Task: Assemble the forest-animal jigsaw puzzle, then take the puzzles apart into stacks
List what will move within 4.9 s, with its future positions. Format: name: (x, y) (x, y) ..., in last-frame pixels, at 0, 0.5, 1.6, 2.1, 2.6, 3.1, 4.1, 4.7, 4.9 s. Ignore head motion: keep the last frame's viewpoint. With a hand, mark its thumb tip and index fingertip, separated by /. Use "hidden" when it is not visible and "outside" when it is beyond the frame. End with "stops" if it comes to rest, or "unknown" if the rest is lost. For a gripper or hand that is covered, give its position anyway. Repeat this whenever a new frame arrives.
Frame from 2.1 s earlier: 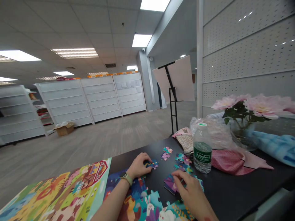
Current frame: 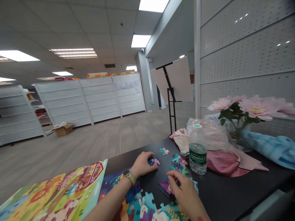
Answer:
pink and purple puzzle piece: (155, 161) (154, 166) (159, 170) (157, 172) (156, 173) (158, 177) (161, 173) (166, 171) (166, 171)
purple striped puzzle piece: (166, 187) (166, 187) (166, 187) (166, 187) (166, 187) (167, 180) (172, 175) (175, 171) (175, 171)
left hand: (156, 166)/(155, 155) (153, 171)/(154, 162) (159, 176)/(158, 166) (156, 178)/(157, 168) (156, 182)/(162, 172) (161, 184)/(162, 172) (161, 179)/(161, 175) (167, 154)/(166, 148) (167, 153)/(166, 150)
right hand: (169, 175)/(166, 177) (169, 175)/(166, 178) (168, 176)/(165, 180) (168, 176)/(165, 181) (182, 172)/(177, 169) (175, 175)/(171, 174) (181, 172)/(177, 172) (189, 171)/(183, 170) (193, 171)/(187, 169)

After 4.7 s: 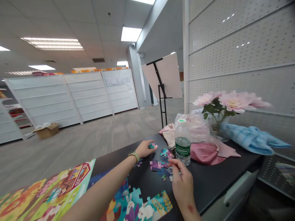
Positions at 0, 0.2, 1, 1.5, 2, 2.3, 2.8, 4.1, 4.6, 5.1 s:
teal and pink puzzle piece: (153, 146) (153, 148) (137, 170) (138, 177) (137, 176) (137, 177) (135, 177) hidden hidden hidden
turquoise puzzle piece: hidden hidden (172, 179) (172, 179) (172, 176) (172, 168) (157, 182) (164, 176) (149, 181) (147, 192)
left hand: (156, 149)/(155, 143) (156, 148)/(155, 145) (136, 164)/(136, 168) (136, 170)/(138, 172) (132, 171)/(137, 174) (135, 173)/(140, 175) (141, 181)/(144, 174) (140, 175)/(145, 168) (144, 179)/(146, 175) (144, 183)/(147, 183)
right hand: (174, 163)/(169, 163) (177, 163)/(172, 162) (174, 164)/(171, 162) (181, 162)/(179, 158) (172, 167)/(170, 163) (172, 169)/(170, 164) (159, 183)/(157, 174) (169, 172)/(168, 170) (158, 167)/(157, 165) (158, 166)/(157, 166)

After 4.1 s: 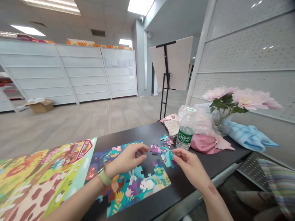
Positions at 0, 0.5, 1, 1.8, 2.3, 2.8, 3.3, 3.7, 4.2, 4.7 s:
purple striped puzzle piece: (164, 149) (164, 149) (164, 149) (164, 149) (164, 149) (164, 149) (164, 149) (164, 152) (173, 149) (172, 151)
turquoise puzzle piece: (168, 158) (151, 161) (148, 169) stops
light blue patterned puzzle piece: (175, 159) (175, 159) (175, 159) (175, 159) (177, 157) (170, 155) hidden hidden hidden hidden
left hand: (145, 155)/(150, 150) (148, 159)/(150, 156) (147, 162)/(149, 162) (142, 159)/(145, 161) (142, 160)/(146, 163) (143, 163)/(147, 165) stops
right hand: (173, 155)/(171, 154) (163, 151)/(160, 149) (162, 150)/(159, 150) (180, 149)/(175, 147) (177, 160)/(175, 156) (174, 154)/(169, 150) (168, 157)/(164, 151) (168, 157)/(165, 155) (177, 153)/(177, 147) (170, 158)/(167, 152)

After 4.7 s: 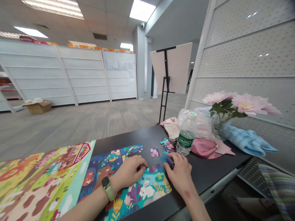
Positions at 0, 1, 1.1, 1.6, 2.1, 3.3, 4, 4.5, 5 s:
purple striped puzzle piece: (172, 155) (171, 157) (171, 157) (150, 161) (151, 161) (154, 159) (154, 165) stops
left hand: (142, 168)/(147, 170) (142, 168)/(147, 170) (142, 168)/(147, 170) (146, 164)/(147, 158) (150, 164)/(149, 155) (153, 152)/(153, 150) (153, 163)/(155, 143) (168, 146)/(172, 146) (171, 148)/(168, 142)
right hand: (170, 163)/(167, 156) (174, 161)/(173, 154) (173, 160)/(173, 154) (157, 166)/(155, 154) (160, 160)/(157, 155) (171, 159)/(164, 155) (171, 158)/(166, 153) (208, 156)/(211, 153) (202, 155)/(205, 153)

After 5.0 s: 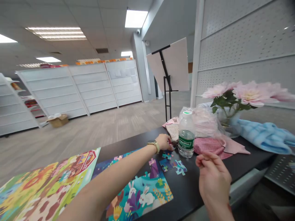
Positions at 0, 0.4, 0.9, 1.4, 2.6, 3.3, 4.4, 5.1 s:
pink flower puzzle piece: (171, 148) (169, 143) (168, 143) (146, 164) (142, 158) (147, 157) (144, 159) (143, 158)
left hand: (173, 150)/(171, 144) (168, 148)/(170, 143) (167, 148)/(168, 139) (145, 170)/(145, 166) (140, 163)/(142, 161) (144, 160)/(147, 158) (140, 163)/(143, 157) (139, 163)/(141, 156)
right hand: (202, 157)/(205, 154) (198, 157)/(200, 154) (200, 157)/(202, 155) (186, 158)/(187, 154) (176, 160)/(176, 156) (175, 160)/(175, 158) (172, 160)/(171, 158) (171, 161)/(171, 159)

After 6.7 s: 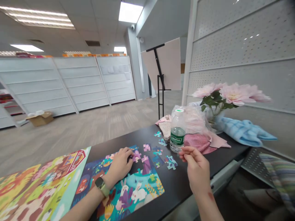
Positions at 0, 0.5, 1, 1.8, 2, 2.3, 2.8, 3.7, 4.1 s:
pink and purple puzzle piece: (147, 147) (147, 146) (143, 152) (143, 155) stops
left hand: (130, 158)/(134, 158) (146, 150)/(151, 142) (143, 146)/(143, 146) (143, 159)/(147, 157) (143, 166)/(147, 161) (143, 171)/(147, 160) (143, 173)/(146, 158) (141, 170)/(145, 157) (123, 148)/(127, 144)
right hand: (184, 153)/(182, 150) (197, 154)/(196, 151) (191, 153)/(188, 150) (189, 153)/(187, 150) (187, 153)/(185, 151) (175, 154)/(172, 152) (170, 154)/(168, 154) (179, 158)/(174, 154) (169, 164)/(168, 155)

